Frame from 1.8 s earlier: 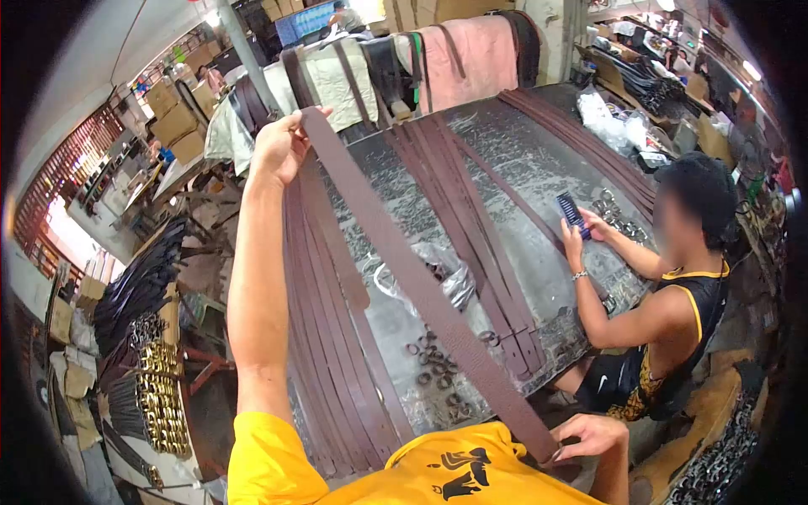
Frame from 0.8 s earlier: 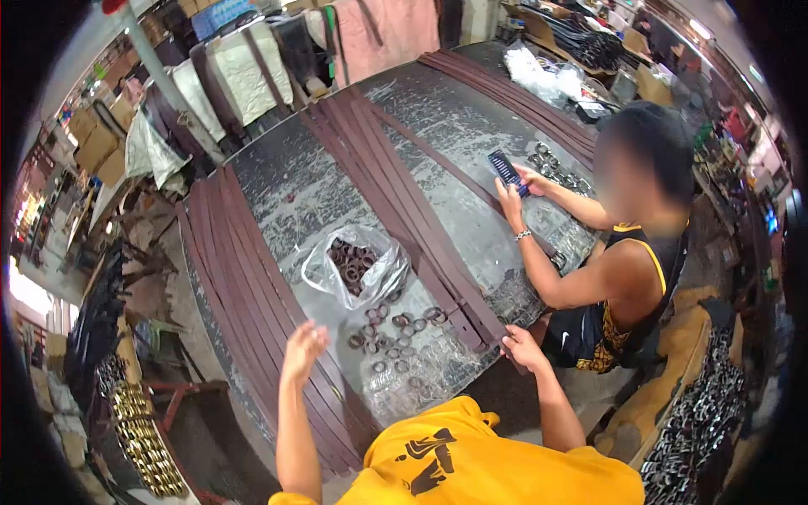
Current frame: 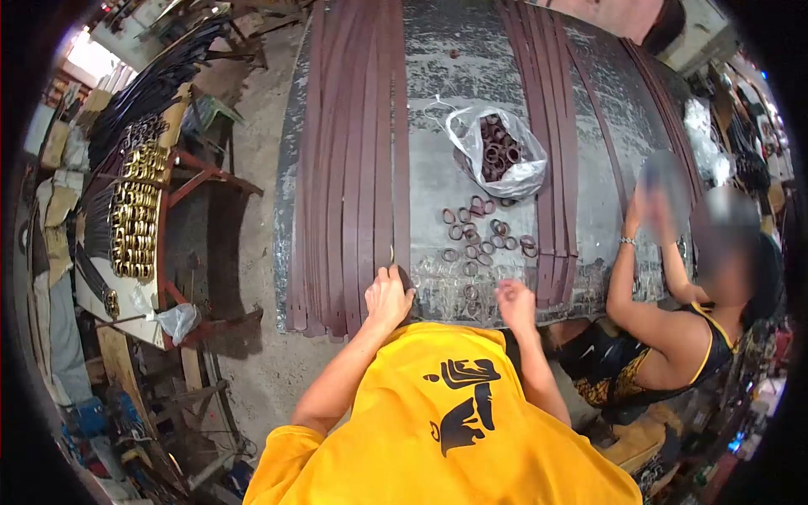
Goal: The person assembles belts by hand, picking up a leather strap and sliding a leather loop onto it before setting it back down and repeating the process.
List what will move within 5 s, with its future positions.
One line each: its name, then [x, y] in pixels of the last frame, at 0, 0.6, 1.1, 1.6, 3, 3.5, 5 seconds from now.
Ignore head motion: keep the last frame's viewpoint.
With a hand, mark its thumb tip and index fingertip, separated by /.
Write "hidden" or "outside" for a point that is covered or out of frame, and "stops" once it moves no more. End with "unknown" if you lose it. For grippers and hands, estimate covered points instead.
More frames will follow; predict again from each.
brown leather strap: [399, 145] [410, 158] [411, 166] [424, 184] [409, 172] stops
brown leather strap: hidden hidden hidden hidden hidden [328, 200] [354, 195]
small leather loop: hidden [485, 275] [485, 273] [461, 274] [461, 283] [449, 292] [401, 276]
left hand: [409, 290]/[394, 272] [417, 295]/[401, 273] [415, 297]/[403, 286] [444, 276]/[443, 257] [389, 273]/[377, 257] [345, 273]/[330, 258] [379, 272]/[375, 255]
right hand: [499, 291]/[503, 286] [487, 277]/[489, 267] [487, 272]/[489, 270] [464, 283]/[463, 264] [458, 291]/[461, 281] [447, 299]/[449, 288] [403, 286]/[400, 267]

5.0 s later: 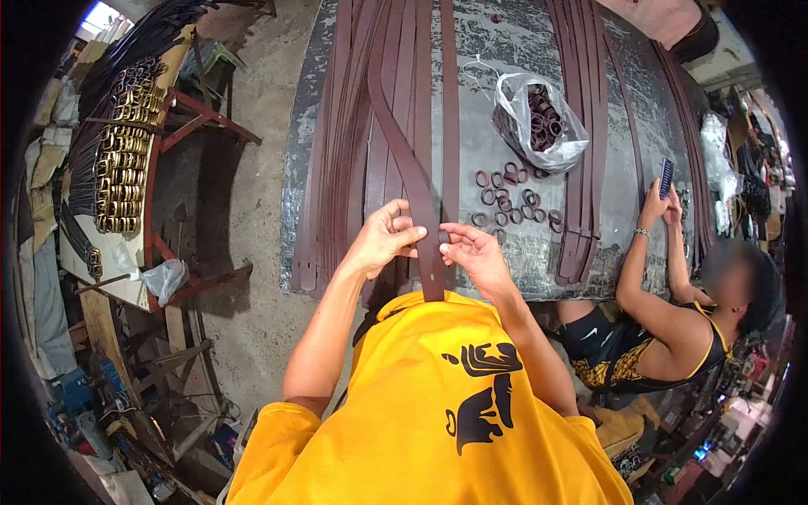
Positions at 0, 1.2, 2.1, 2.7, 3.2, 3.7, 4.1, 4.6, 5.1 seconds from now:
brown leather strap: [395, 141] [395, 145] [408, 135] [549, 157] [636, 109] [667, 168] [636, 153] [620, 140] [620, 140]
small leather loop: [443, 237] [463, 250] [458, 249] [567, 357] [590, 341] hidden hidden hidden hidden
left hand: [423, 231]/[417, 211] [454, 238]/[448, 240] [448, 233]/[444, 237] outside unknown
right hand: [445, 249]/[442, 227] [466, 267]/[475, 237] [460, 263]/[466, 239] [565, 371]/[563, 358] [588, 352]/[586, 332] [588, 341]/[588, 331] [570, 313]/[571, 303] [588, 243]/[599, 236] [507, 247]/[513, 238]

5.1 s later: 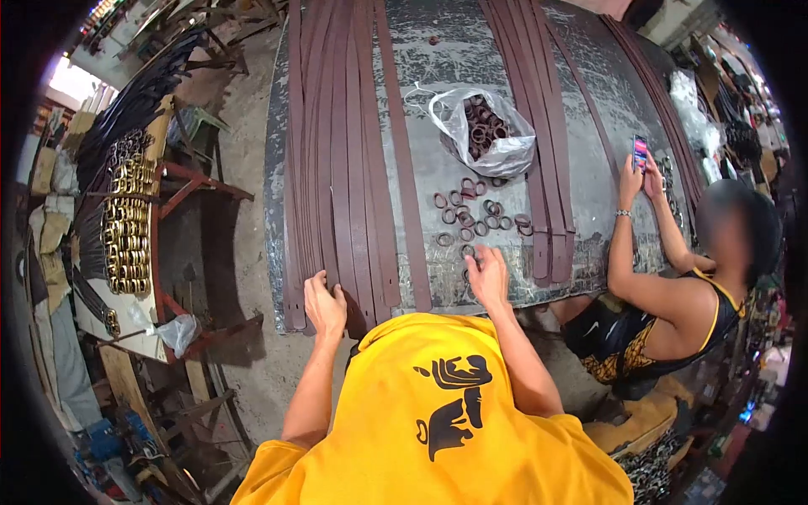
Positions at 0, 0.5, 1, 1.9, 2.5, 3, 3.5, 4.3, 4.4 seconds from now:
brown leather strap: [324, 164] [326, 171] [361, 172] [355, 171] stops
small leather loop: [467, 251] [469, 255] [451, 259] [443, 260] [436, 259] [471, 253] [441, 238] stops
small leather loop: hidden hidden hidden hidden [465, 234] [465, 234] [480, 233] [428, 267] [427, 267]
left hand: [336, 286]/[321, 271] [331, 266]/[333, 262] [410, 260]/[395, 265] [408, 260]/[395, 264] [411, 261]/[399, 263] [409, 265]/[397, 268] [408, 261]/[398, 264] stops
right hand: [473, 260]/[477, 250] [473, 252]/[470, 245] [455, 264]/[446, 247] [452, 261]/[440, 252] [432, 270]/[427, 254] [468, 260]/[477, 246] [480, 241]/[482, 237] [434, 272]/[427, 257] [434, 272]/[427, 257]

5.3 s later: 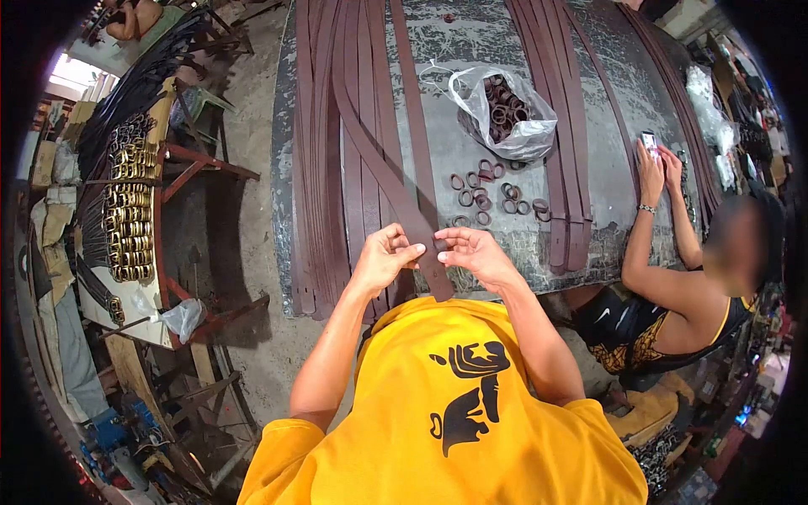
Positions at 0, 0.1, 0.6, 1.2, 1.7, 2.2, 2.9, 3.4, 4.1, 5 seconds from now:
brown leather strap: [370, 151] [370, 153] [343, 166] [332, 174] [331, 164] [331, 164] hidden hidden hidden hidden
brown leather strap: hidden hidden hidden hidden hidden [304, 162] [356, 154] [366, 158] [323, 182] hidden
small leather loop: [441, 245] [440, 246] [447, 244] [447, 254] [446, 257] [446, 258] [419, 244] [425, 243] [439, 249] [491, 229]
left hand: [422, 246]/[409, 248] [421, 246]/[409, 249] [410, 249]/[397, 241] [345, 267]/[335, 246] [345, 252]/[333, 242] [325, 251]/[313, 242] [394, 243]/[387, 223] [404, 247]/[400, 226] [353, 263]/[337, 250] [322, 235]/[317, 236]
right hand: [442, 258]/[437, 237] [442, 259]/[436, 238] [448, 255]/[446, 235] [449, 262]/[446, 246] [447, 267]/[444, 250] [447, 266]/[443, 250] [421, 256]/[416, 238] [425, 256]/[420, 235] [439, 258]/[438, 246] [492, 238]/[497, 226]

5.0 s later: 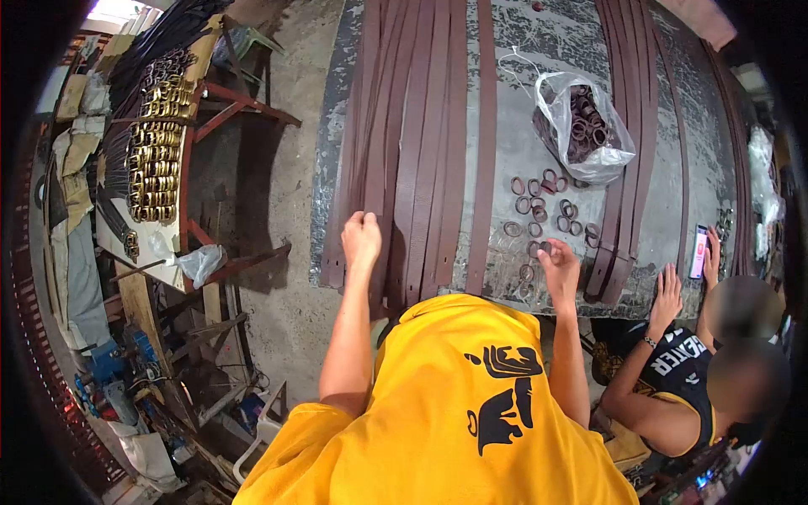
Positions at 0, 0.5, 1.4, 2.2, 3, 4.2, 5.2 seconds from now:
brown leather strap: hidden hidden [391, 153] [399, 137] [444, 152] [452, 154] [436, 148]
small leather loop: hidden hidden hidden [562, 264] [553, 256] [493, 260] [522, 286]
left hand: [366, 213]/[360, 212] [410, 246]/[389, 233] [404, 256]/[387, 239] [402, 241]/[402, 234] [461, 240]/[457, 235] [472, 256]/[464, 252] [503, 237]/[501, 230]
right hand: [540, 254]/[549, 243] [533, 268]/[549, 258] [511, 278]/[516, 262] [560, 276]/[567, 266] [552, 269]/[555, 257] [492, 273]/[491, 251] [529, 288]/[525, 275]

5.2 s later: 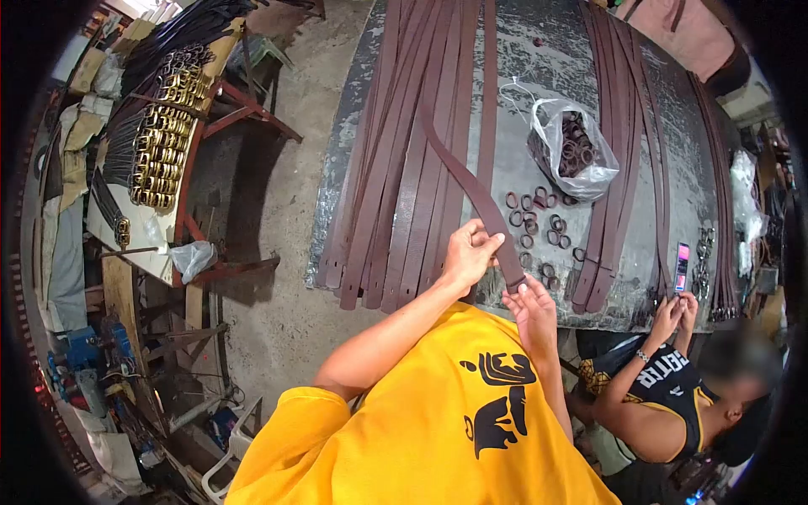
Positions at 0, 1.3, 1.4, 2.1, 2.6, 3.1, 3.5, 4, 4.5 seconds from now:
brown leather strap: [487, 139] [487, 139] [487, 139] [499, 170] [502, 172] [501, 171] [505, 166] [505, 169] [504, 174]
brown leather strap: [444, 154] [392, 171] [392, 171] hidden hidden hidden hidden hidden hidden
small leather loop: [516, 285] [500, 286] [500, 284] [511, 280] [506, 262] [523, 277] [535, 284] [529, 273] [507, 278]
left hand: [500, 237]/[498, 231] [387, 266]/[378, 244] [422, 263]/[411, 240] [491, 257]/[491, 258] [496, 251]/[491, 254] [505, 234]/[505, 230] [516, 222]/[509, 219] [520, 240]/[514, 240] [503, 263]/[503, 265]
right hand: [523, 286]/[519, 276] [495, 288]/[497, 278] [496, 287]/[499, 274] [510, 287]/[513, 272] [505, 269]/[507, 256] [523, 284]/[527, 270] [537, 291]/[544, 281] [528, 277]/[536, 270] [508, 289]/[521, 270]

